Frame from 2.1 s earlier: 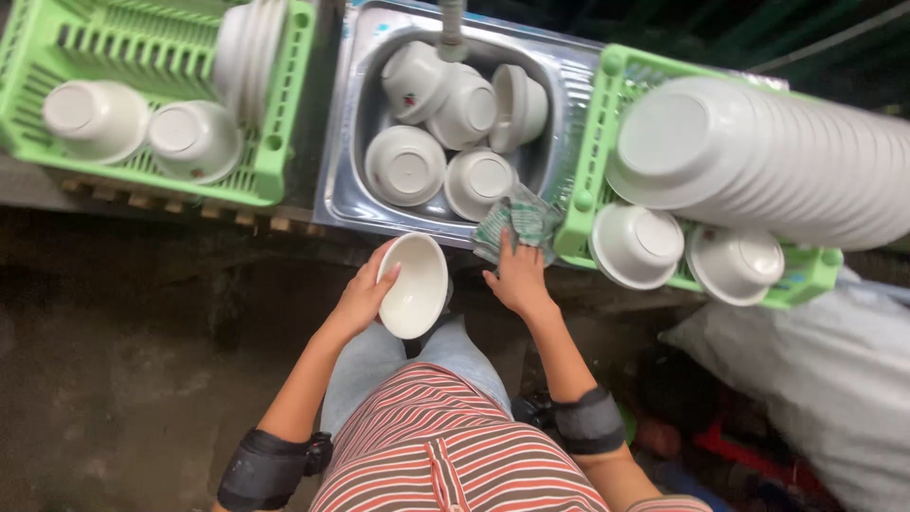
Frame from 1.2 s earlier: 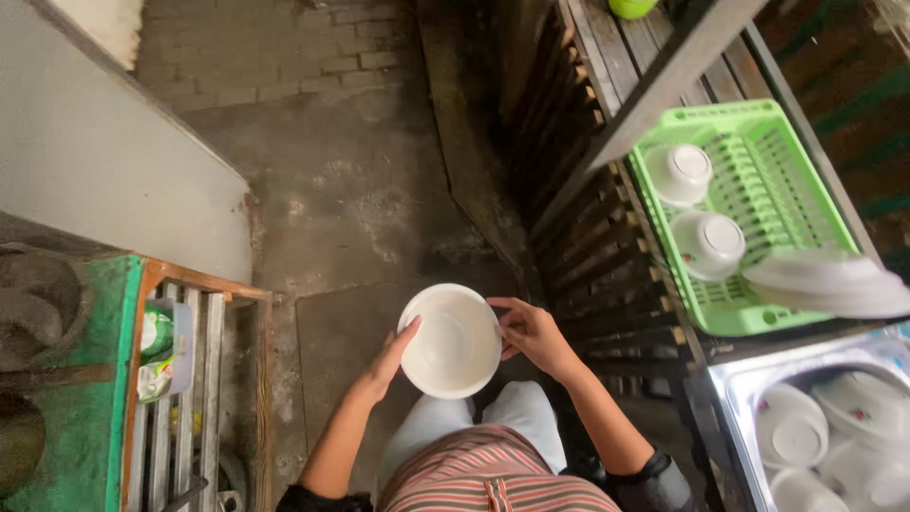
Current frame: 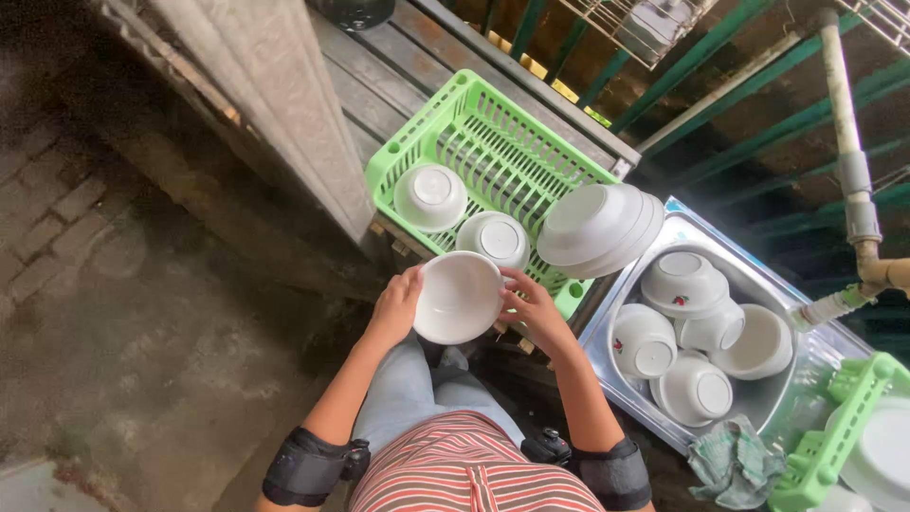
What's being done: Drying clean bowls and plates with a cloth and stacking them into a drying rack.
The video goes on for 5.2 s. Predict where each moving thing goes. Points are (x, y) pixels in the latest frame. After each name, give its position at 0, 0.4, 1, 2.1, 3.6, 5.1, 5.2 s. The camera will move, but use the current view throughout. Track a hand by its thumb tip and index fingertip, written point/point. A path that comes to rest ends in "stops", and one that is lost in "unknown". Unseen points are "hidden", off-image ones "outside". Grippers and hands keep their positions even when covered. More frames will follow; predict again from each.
white bowl with red flower print: (456, 297) (455, 206) (438, 184) (355, 98) stops
left hand: (418, 275)/(422, 266) (417, 175)/(425, 162) (425, 180)/(421, 126) (478, 206)/(491, 157) outside (632, 463)/(657, 436) (633, 453)/(657, 424)
right hand: (502, 290)/(495, 273) (486, 195)/(483, 191) (454, 181)/(462, 149) (507, 294)/(514, 282) outside outside/(694, 498) (687, 492)/(690, 478)

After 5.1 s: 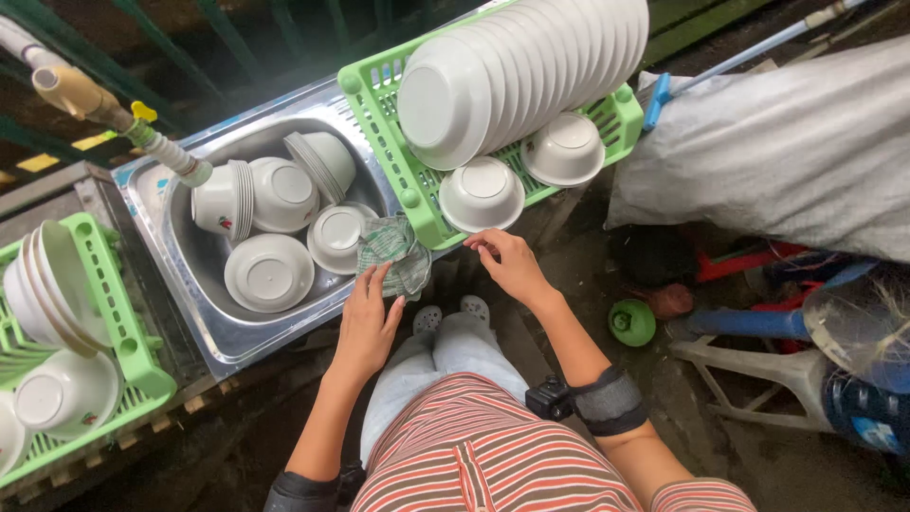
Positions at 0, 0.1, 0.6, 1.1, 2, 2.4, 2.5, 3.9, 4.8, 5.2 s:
green checked cloth: (395, 255) (395, 255) (353, 240) (339, 265) (295, 280) (295, 280) (296, 279) (285, 269) (306, 285) (306, 285)
white bowl with red flower print: (343, 236) (343, 236) (343, 236) (343, 236) (341, 224) (339, 216) (342, 213) (350, 203) (353, 213) (371, 181)
white bowl: hidden hidden hidden hidden hidden hidden hidden hidden (146, 266) (170, 257)
left hand: (402, 300)/(385, 263) (392, 296)/(374, 259) (396, 263)/(356, 220) (374, 270)/(349, 249) (327, 281)/(305, 263) (326, 285)/(308, 265) (326, 286)/(308, 265) (291, 260)/(275, 257) (327, 256)/(331, 253) (294, 256)/(304, 252)
right hand: (480, 247)/(469, 239) (464, 242)/(453, 234) (417, 213)/(403, 211) (379, 218)/(365, 219) (338, 252)/(298, 204) (332, 247)/(298, 189) (331, 244)/(302, 182) (334, 250)/(327, 185) (336, 248)/(320, 183) (346, 223)/(346, 148)

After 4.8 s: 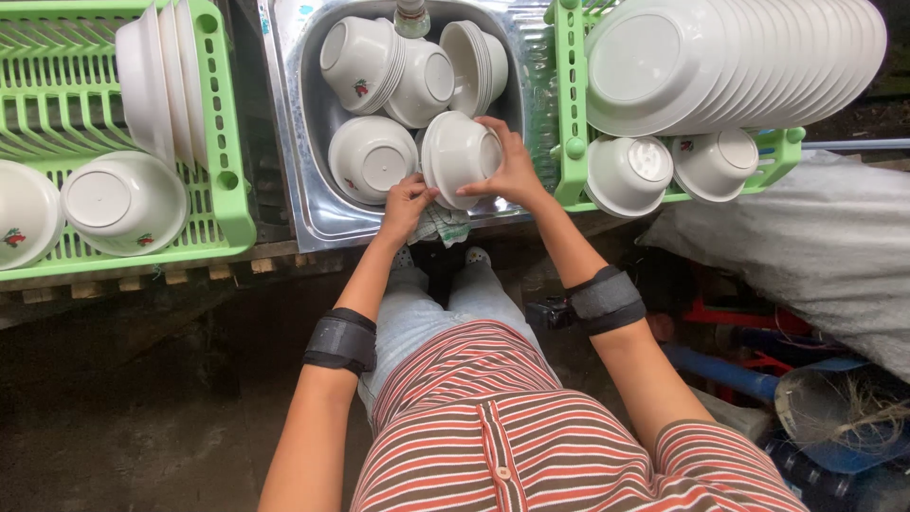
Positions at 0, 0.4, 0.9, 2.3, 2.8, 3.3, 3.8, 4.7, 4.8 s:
green checked cloth: (441, 225) (441, 225) (430, 207) (461, 211) (423, 182) (476, 225) (383, 224) (443, 226) (441, 217)
white bowl with red flower print: (466, 158) (508, 135) (501, 162) (446, 217) (441, 220) (435, 219) (432, 222) (403, 213) (406, 210)
white bowl: (432, 162) (424, 156) (417, 187) stops
left hand: (439, 193)/(439, 191) (405, 179)/(410, 178) (421, 217)/(408, 192) (471, 227)/(456, 190) (442, 212)/(459, 197) (473, 225)/(474, 194) (419, 207)/(418, 186) (436, 204)/(433, 174) (430, 192)/(430, 167)
right hand: (464, 191)/(481, 119) (499, 174)/(533, 96) (536, 174)/(501, 149) (469, 166)/(435, 183) (459, 164)/(417, 187) (450, 165)/(425, 198) (446, 206)/(417, 185) (427, 161)/(398, 184) (429, 158)/(400, 186)

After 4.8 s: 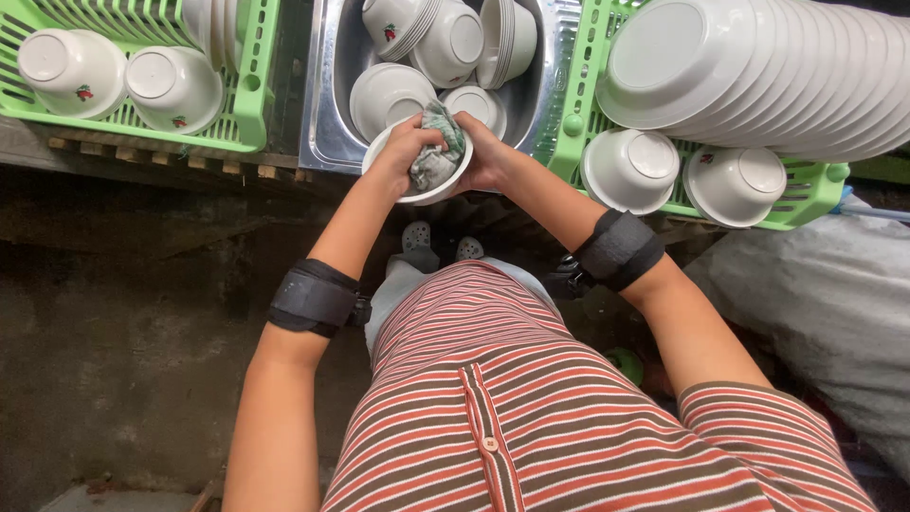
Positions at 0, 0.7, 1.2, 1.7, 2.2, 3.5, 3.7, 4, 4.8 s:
green checked cloth: (437, 146) (445, 172) (432, 140) (435, 138) (439, 143) (455, 125) (453, 132) (468, 156) (470, 150)
white bowl with red flower print: (417, 161) (428, 182) (429, 172) (428, 169) (430, 171) (441, 161) (441, 165) (444, 177) (455, 181)
left hand: (441, 143)/(447, 122) (449, 165)/(450, 152) (456, 162)/(444, 135) (457, 166)/(448, 135) (457, 171)/(454, 148) (466, 156)/(463, 122) (468, 166)/(465, 136) (472, 180)/(481, 153) (474, 175)/(478, 150)
right hand: (449, 117)/(418, 139) (452, 146)/(430, 170) (458, 135)/(430, 154) (458, 134)/(428, 156) (460, 131)/(431, 152) (465, 110)/(438, 141) (463, 120)/(440, 148) (468, 128)/(447, 159) (464, 137)/(447, 172)

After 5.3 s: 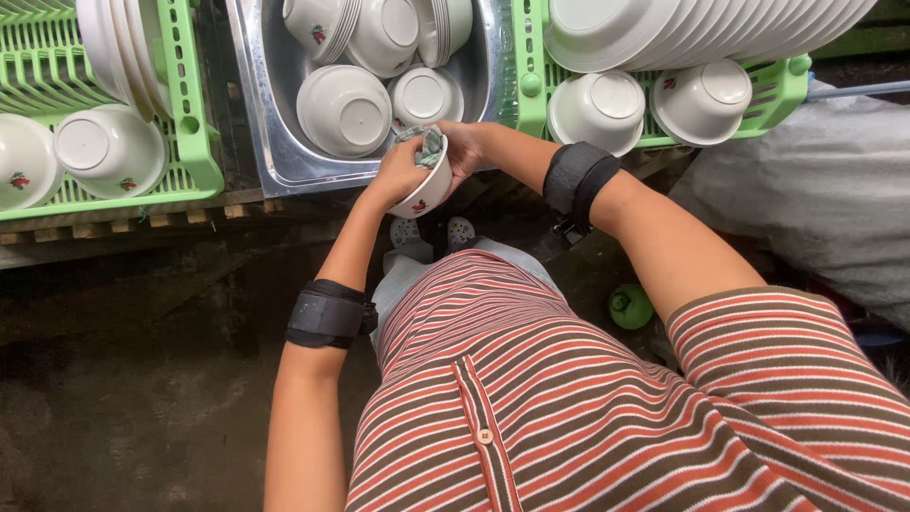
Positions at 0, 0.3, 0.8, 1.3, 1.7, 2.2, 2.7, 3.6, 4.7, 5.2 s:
green checked cloth: (425, 145) (421, 147) (430, 195) (406, 139) (433, 141) (440, 151) (427, 162) (410, 99) (437, 143) (417, 133)
white bowl with red flower print: (421, 178) (420, 180) (415, 174) (400, 159) (419, 154) (422, 161) (420, 164) (386, 115) (437, 159) (429, 140)
left hand: (437, 171)/(432, 142) (440, 173)/(436, 142) (432, 204)/(447, 189) (440, 172)/(425, 147) (457, 188)/(444, 150) (462, 194)/(453, 140) (429, 193)/(449, 167) (427, 120)/(406, 88) (376, 111)/(367, 90) (379, 118)/(389, 101)
right hand: (415, 135)/(411, 172) (421, 127)/(410, 168) (415, 120)/(406, 137) (426, 110)/(396, 109) (451, 98)/(418, 105) (448, 105)/(420, 114) (435, 113)/(422, 127) (408, 57)/(396, 79) (466, 91)/(435, 103) (420, 167)/(413, 107)

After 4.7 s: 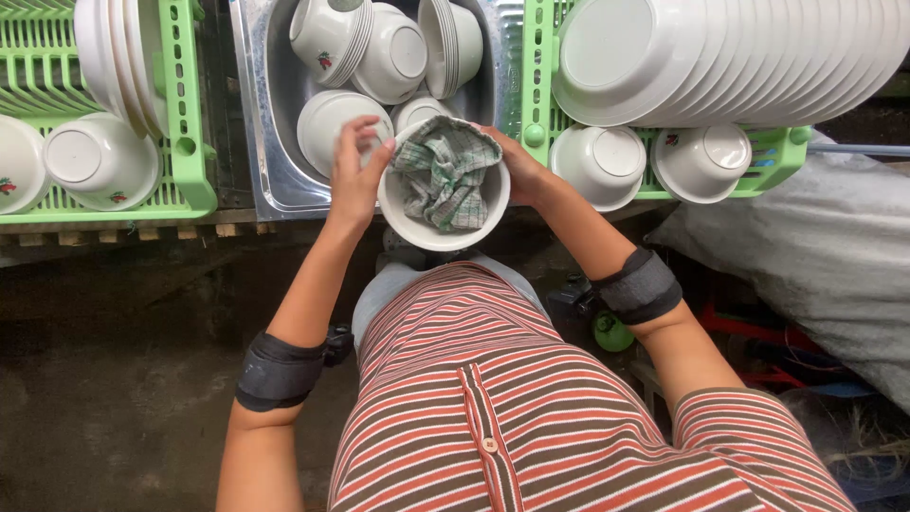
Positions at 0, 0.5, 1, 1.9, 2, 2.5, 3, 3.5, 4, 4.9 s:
green checked cloth: (445, 174) (427, 169) (438, 216) (433, 151) (447, 167) (454, 201) (458, 200) (493, 169) (419, 200) (371, 169)
white bowl with red flower print: (444, 189) (438, 174) (448, 206) (410, 210) (401, 195) (421, 169) (413, 166) (427, 186) (370, 196) (343, 205)
left hand: (387, 143)/(379, 119) (389, 151)/(401, 131) (422, 171)/(423, 156) (374, 193)/(387, 155) (368, 185)/(374, 144) (395, 201)/(358, 181) (375, 165)/(369, 146) (357, 206)/(398, 197) (344, 190)/(342, 158) (304, 184)/(303, 157)
right hand: (478, 125)/(446, 133) (427, 202)/(425, 144) (455, 241)/(429, 212) (416, 179)/(420, 158) (421, 180)/(421, 165) (433, 193)/(428, 185) (438, 196)/(436, 186) (463, 193)/(474, 168) (418, 230)/(409, 149) (358, 168)/(353, 147)

